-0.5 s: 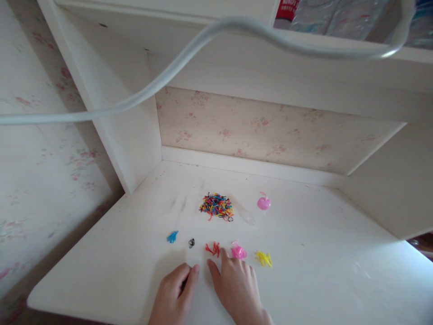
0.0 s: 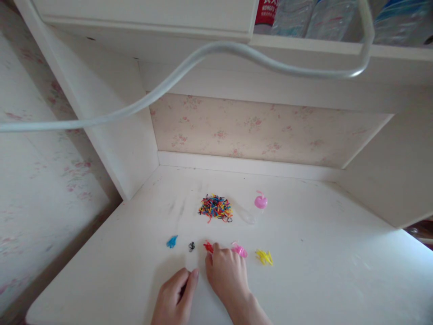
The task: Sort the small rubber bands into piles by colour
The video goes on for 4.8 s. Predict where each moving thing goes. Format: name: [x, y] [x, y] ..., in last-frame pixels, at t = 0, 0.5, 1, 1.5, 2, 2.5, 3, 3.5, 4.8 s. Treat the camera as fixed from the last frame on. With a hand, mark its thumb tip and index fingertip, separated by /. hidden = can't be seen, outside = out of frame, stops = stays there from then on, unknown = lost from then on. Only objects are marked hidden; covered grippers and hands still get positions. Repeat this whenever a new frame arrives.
red rubber band: [209, 220] [209, 220] [209, 220] [208, 219] [211, 250] hidden hidden hidden hidden
left hand: [196, 273]/[189, 296] [197, 272]/[189, 297] [208, 230]/[207, 231] [208, 223]/[207, 225] [211, 256]/[212, 259] [205, 254]/[210, 253] [205, 252]/[208, 255] [206, 254]/[210, 253] [204, 272]/[205, 277]
right hand: [214, 253]/[214, 256] [212, 249]/[211, 251] [233, 289]/[227, 291] [233, 292]/[227, 295] [232, 284]/[225, 286] [224, 264]/[219, 256] [225, 257]/[221, 251] [226, 254]/[220, 254] [231, 225]/[228, 224]

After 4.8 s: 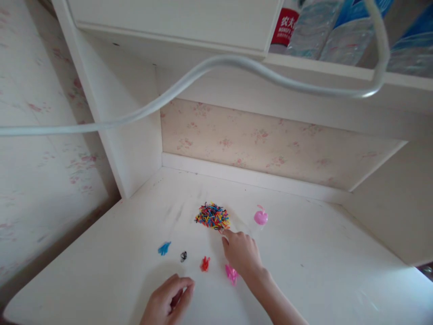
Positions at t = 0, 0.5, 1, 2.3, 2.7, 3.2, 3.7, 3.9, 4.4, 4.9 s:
red rubber band: hidden hidden hidden hidden hidden hidden [213, 213] [216, 212] [207, 249] hidden
right hand: [227, 240]/[224, 237] [224, 233]/[222, 236] [217, 233]/[213, 239] unknown

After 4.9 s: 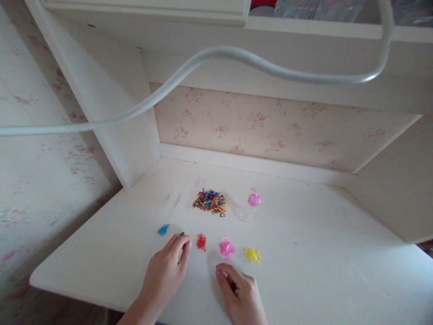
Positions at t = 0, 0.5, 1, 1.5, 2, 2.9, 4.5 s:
black rubber band: [222, 215] [222, 215] [223, 211] hidden hidden hidden [233, 211]
left hand: [189, 245]/[191, 245] [174, 259]/[177, 257] [164, 256]/[167, 241] [165, 256]/[170, 248] [167, 257]/[171, 251] [163, 262]/[173, 257] [193, 213]/[193, 215]
right hand: [219, 271]/[214, 275] [229, 220]/[226, 221] [230, 217]/[226, 212] [231, 216]/[227, 214] [224, 213]/[226, 216] [230, 213]/[231, 218] unknown

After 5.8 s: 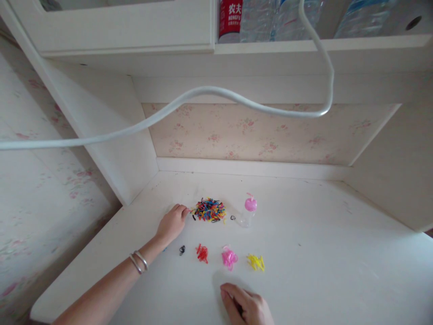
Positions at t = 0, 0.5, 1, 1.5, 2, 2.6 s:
red rubber band: [188, 210] [190, 216] [201, 248] hidden hidden hidden
left hand: [187, 209]/[188, 212] [189, 217]/[189, 221] [200, 248]/[200, 255] [190, 254]/[197, 251] [190, 255]/[198, 253] [192, 273]/[204, 269]

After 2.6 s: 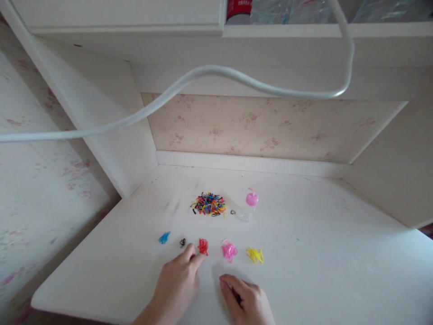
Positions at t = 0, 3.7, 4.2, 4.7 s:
right hand: [223, 282]/[218, 284] [220, 211]/[219, 214] [222, 210]/[221, 212] [220, 217]/[221, 224]

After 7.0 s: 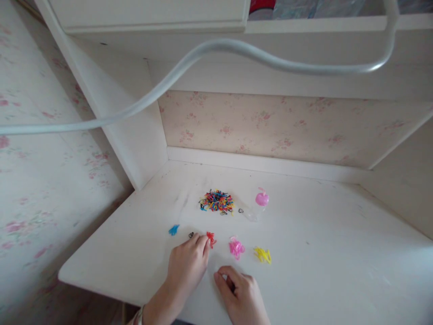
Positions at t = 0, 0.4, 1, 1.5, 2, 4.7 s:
left hand: [206, 242]/[207, 246] [202, 247]/[204, 249] [195, 257]/[198, 259] [193, 255]/[197, 260] [193, 256]/[196, 263] [212, 201]/[210, 204]
right hand: [217, 275]/[216, 282] [216, 273]/[215, 281] [215, 268]/[215, 279] [229, 210]/[229, 212] [227, 209]/[229, 211] unknown

